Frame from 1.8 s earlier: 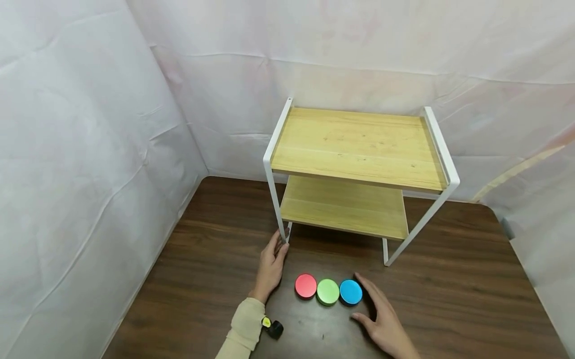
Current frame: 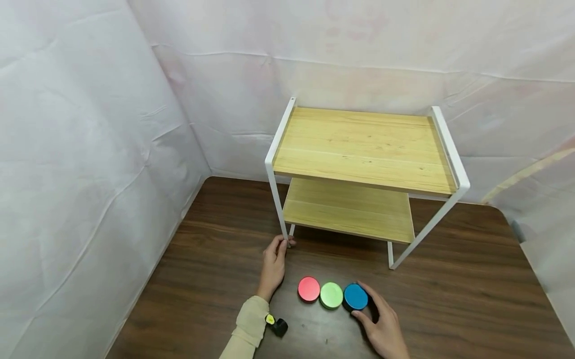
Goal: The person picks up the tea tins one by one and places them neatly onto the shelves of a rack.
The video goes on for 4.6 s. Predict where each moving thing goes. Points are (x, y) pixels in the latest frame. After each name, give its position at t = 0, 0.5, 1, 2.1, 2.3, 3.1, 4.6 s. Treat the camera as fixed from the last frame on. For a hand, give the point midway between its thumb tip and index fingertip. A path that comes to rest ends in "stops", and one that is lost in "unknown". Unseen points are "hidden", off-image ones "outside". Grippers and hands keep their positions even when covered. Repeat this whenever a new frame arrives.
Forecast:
blue round tea tin: (356, 297) (356, 297) (358, 290) (333, 271) (327, 267) (313, 257) (303, 228)
right hand: (354, 298) (355, 298) (358, 291) (330, 272) (324, 269) (311, 259) (300, 228)

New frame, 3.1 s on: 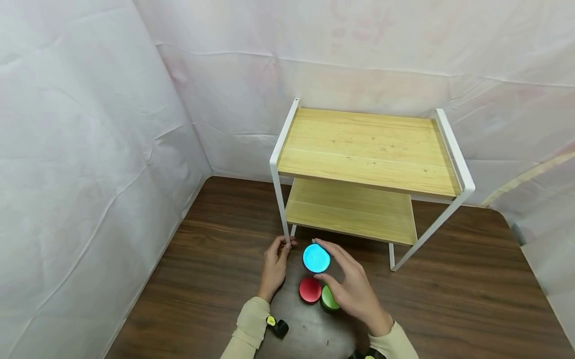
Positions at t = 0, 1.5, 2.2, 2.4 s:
blue round tea tin: (316, 258) (307, 228) (296, 210) (294, 206)
right hand: (313, 260) (304, 229) (293, 209) (291, 207)

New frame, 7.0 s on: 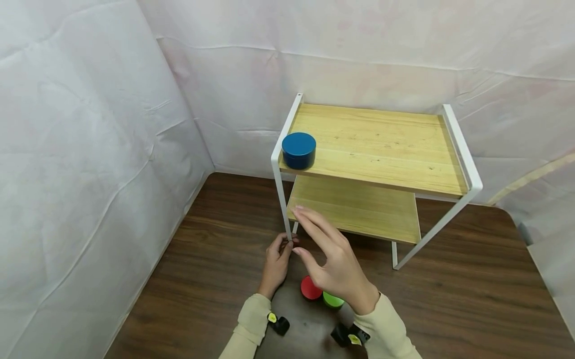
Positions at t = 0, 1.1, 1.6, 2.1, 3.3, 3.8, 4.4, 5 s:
green round tea tin: (333, 297) (333, 297) (333, 297) (333, 297) (334, 293) (335, 291) (337, 281) (335, 271)
right hand: (292, 231) (309, 252) (322, 274) (326, 286) (330, 296) (331, 294) (332, 285) (329, 274)

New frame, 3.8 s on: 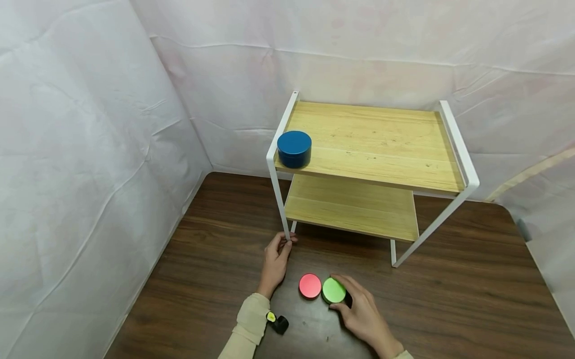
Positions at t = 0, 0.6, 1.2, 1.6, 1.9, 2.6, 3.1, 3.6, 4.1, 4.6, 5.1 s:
green round tea tin: (333, 290) (335, 280) (332, 270) (332, 258) (332, 253) (329, 245) (325, 239) (324, 232) (323, 228) (323, 221) (326, 215)
right hand: (329, 293) (331, 284) (328, 272) (327, 260) (327, 255) (324, 247) (322, 241) (321, 234) (320, 229) (319, 222) (322, 215)

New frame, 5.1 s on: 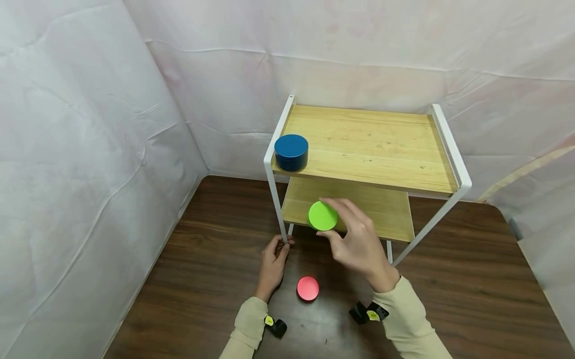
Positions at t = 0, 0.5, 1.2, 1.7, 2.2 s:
green round tea tin: (323, 216) (324, 209) (326, 201) (329, 188) (329, 173)
right hand: (319, 216) (319, 208) (324, 198) (326, 186) (326, 170)

